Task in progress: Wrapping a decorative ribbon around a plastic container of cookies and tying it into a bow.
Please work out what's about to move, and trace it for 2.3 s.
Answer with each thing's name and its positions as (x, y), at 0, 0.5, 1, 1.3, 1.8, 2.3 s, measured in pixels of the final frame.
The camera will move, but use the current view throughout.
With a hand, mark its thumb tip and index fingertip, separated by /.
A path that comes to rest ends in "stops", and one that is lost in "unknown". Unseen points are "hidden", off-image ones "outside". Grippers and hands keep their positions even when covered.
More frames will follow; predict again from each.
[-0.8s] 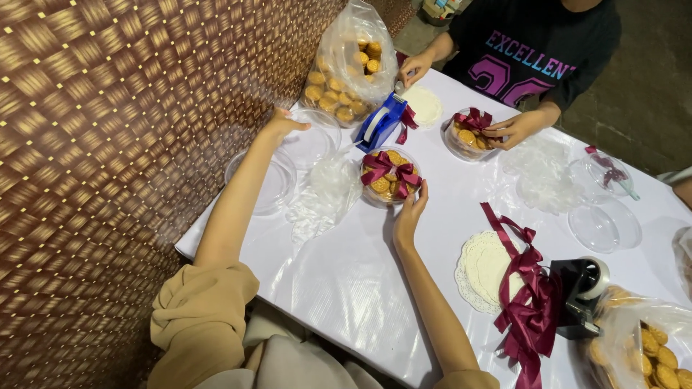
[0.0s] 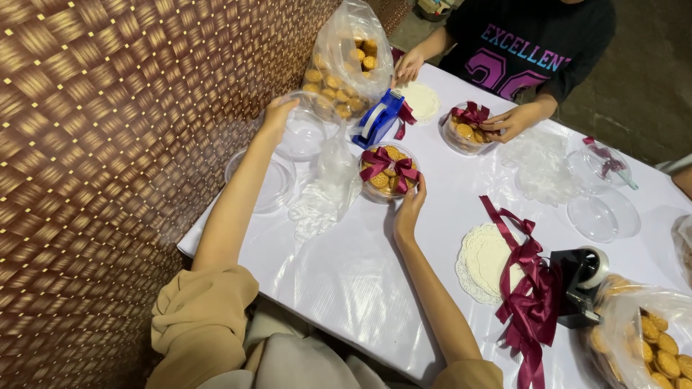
empty clear round plastic container: (304, 125) (327, 75) (346, 129) (375, 187) (405, 225) (423, 261)
thin clear plastic glove: (336, 162) (345, 128) (368, 147) (420, 174) (438, 211) (499, 209)
left hand: (301, 98)/(290, 95) (325, 63)/(311, 34) (340, 108)/(338, 95) (372, 165)/(368, 152) (404, 205)/(399, 187) (432, 240)/(432, 226)
right hand: (409, 187)/(419, 173) (433, 195)/(441, 183) (431, 203)/(434, 189) (433, 213)/(420, 201) (453, 233)/(456, 225) (509, 232)/(515, 221)

